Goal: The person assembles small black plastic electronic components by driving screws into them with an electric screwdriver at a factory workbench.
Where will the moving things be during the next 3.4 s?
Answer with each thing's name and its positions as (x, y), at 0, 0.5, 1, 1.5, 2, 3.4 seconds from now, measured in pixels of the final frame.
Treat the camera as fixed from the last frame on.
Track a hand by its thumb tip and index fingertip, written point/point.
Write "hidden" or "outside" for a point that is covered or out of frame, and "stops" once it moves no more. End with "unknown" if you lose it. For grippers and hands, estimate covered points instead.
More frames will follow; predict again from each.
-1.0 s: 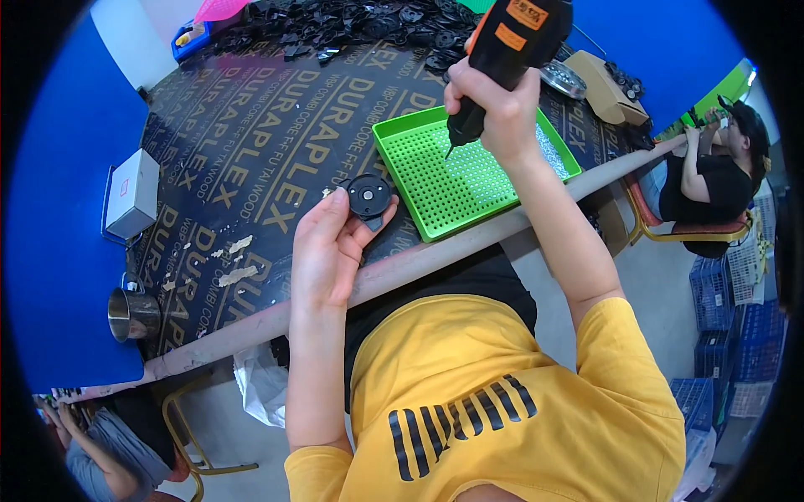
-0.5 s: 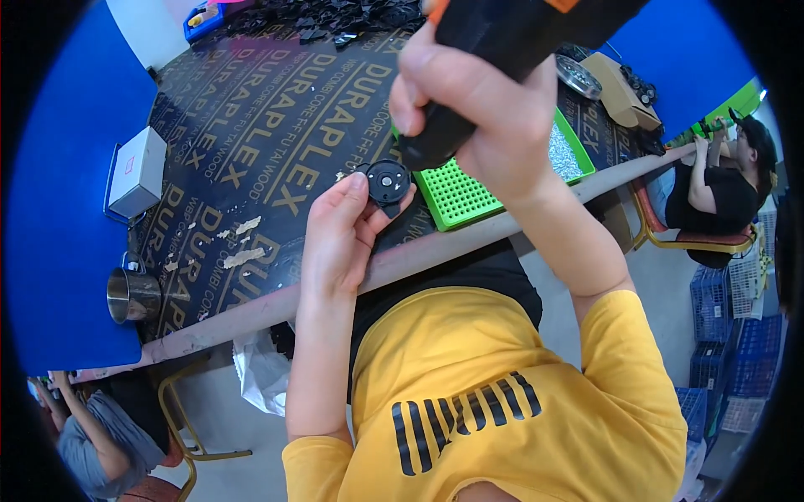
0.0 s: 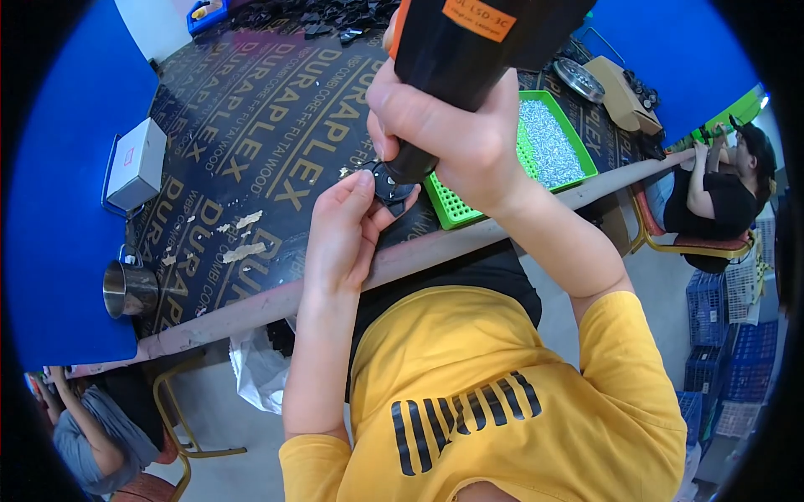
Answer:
black and orange electric screwdriver: (455, 56) (441, 71) (528, 35) (549, 42) (534, 38) (605, 65)
round black plastic component: (391, 184) (387, 188) (376, 243) hidden hidden hidden
green perforated screw tray: (505, 158) (505, 158) (505, 158) (505, 158) (505, 158) (557, 133)
left hand: (364, 167)/(396, 166) (363, 169)/(392, 164) (344, 228)/(376, 214) (282, 359)/(268, 349) (299, 346)/(291, 336) (275, 137)/(273, 123)
right hand: (373, 118)/(382, 124) (369, 124)/(382, 120) (491, 32)/(502, 8) (527, 36)/(536, 31) (517, 61)/(560, 27) (586, 203)/(580, 195)

